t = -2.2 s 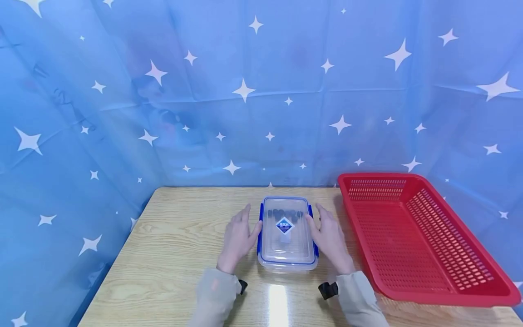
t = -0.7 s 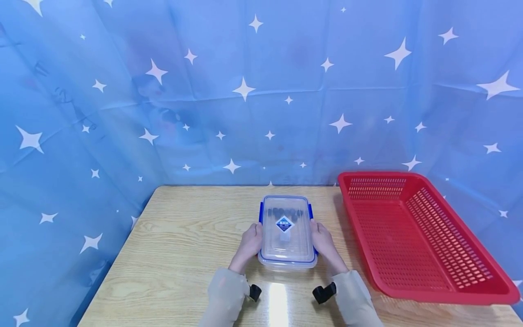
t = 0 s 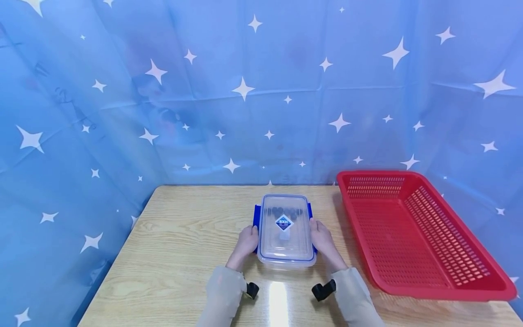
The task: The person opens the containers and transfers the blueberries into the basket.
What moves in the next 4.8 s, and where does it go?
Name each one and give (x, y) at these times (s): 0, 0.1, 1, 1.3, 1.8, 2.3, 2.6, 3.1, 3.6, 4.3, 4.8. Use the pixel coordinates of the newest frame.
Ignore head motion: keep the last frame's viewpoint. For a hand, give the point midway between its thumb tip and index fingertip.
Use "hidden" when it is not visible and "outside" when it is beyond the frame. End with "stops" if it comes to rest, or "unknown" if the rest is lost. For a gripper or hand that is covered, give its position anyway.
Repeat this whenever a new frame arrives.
clear plastic lid with blue trim: (286, 228) (286, 228) (286, 230) (286, 230) (286, 230) (287, 228) (286, 224) (270, 222) (247, 224) (203, 246) (189, 264)
left hand: (264, 230) (264, 230) (263, 231) (268, 223) (272, 225) (272, 223) (270, 219) (253, 217) (228, 221) (182, 241) (169, 261)
right hand: (319, 221) (319, 221) (323, 231) (320, 226) (316, 227) (316, 225) (315, 222) (300, 217) (279, 220) (237, 241) (221, 262)

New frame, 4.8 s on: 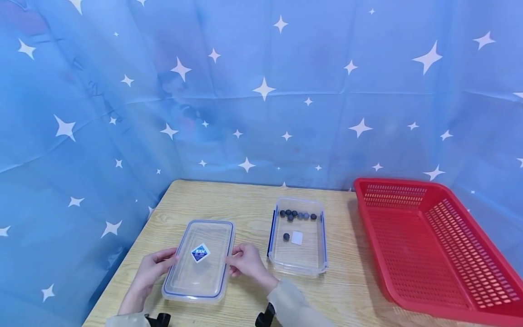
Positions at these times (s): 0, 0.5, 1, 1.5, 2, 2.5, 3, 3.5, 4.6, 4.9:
blueberry: (286, 237) (286, 237) (286, 237) (286, 237) (286, 237) (286, 237) (286, 237) (286, 237) (286, 227) (287, 218)
left hand: (183, 254) (184, 262) (184, 263) (188, 244) (226, 227) (266, 225) (281, 233) stops
right hand: (232, 259) (230, 270) (231, 272) (240, 246) (273, 218) (286, 212) (290, 219) (292, 231) (292, 224) (293, 216)

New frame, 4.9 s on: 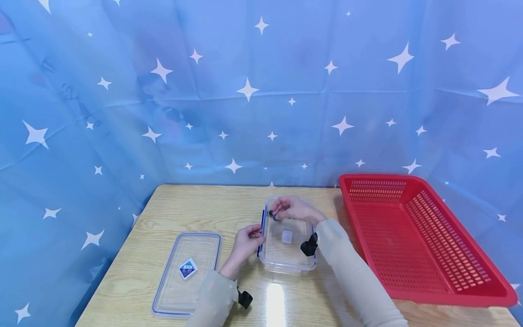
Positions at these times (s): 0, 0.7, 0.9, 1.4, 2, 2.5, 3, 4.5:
blueberry: (275, 217) (297, 194) (309, 190) (339, 187) (364, 191) (369, 220) stops
right hand: (281, 215) (304, 190) (315, 186) (345, 183) (374, 187) (382, 197) (371, 182) (306, 185)

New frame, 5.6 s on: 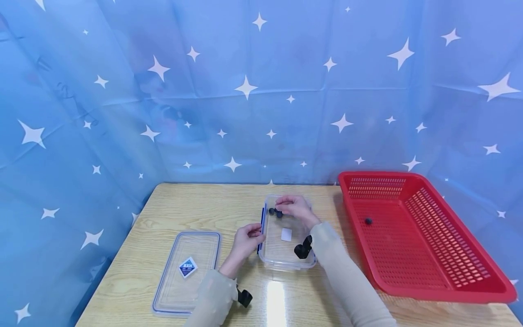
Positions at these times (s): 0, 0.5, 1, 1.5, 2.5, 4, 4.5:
blueberry: (279, 215) (279, 215) (279, 216) (278, 220) (276, 222) (292, 191) (318, 180)
right hand: (283, 205) (284, 208) (284, 211) (284, 217) (281, 221) (300, 191) (325, 180)

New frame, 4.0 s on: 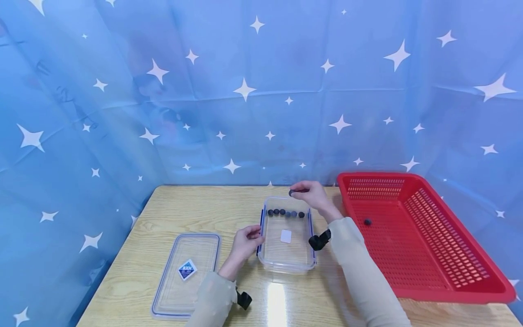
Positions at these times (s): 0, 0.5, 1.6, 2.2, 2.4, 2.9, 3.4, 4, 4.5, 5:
blueberry: (291, 193) (317, 181) (372, 192) (364, 214) (361, 221) hidden hidden hidden hidden hidden
right hand: (298, 192) (324, 181) (380, 192) (383, 193) (374, 189) (343, 185) (313, 190) (288, 200) (290, 205) (292, 211)

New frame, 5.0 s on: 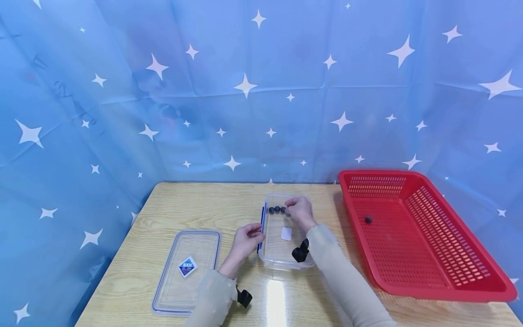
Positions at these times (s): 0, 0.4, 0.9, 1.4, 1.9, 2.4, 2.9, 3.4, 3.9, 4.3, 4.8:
blueberry: (288, 213) (289, 212) (288, 210) (287, 208) (290, 196) (306, 183) (334, 179) (367, 181) (381, 195) (363, 217) (363, 217)
right hand: (293, 208) (295, 213) (296, 214) (292, 212) (295, 196) (313, 183) (340, 177) (375, 182) (387, 194) (389, 195) (360, 182)

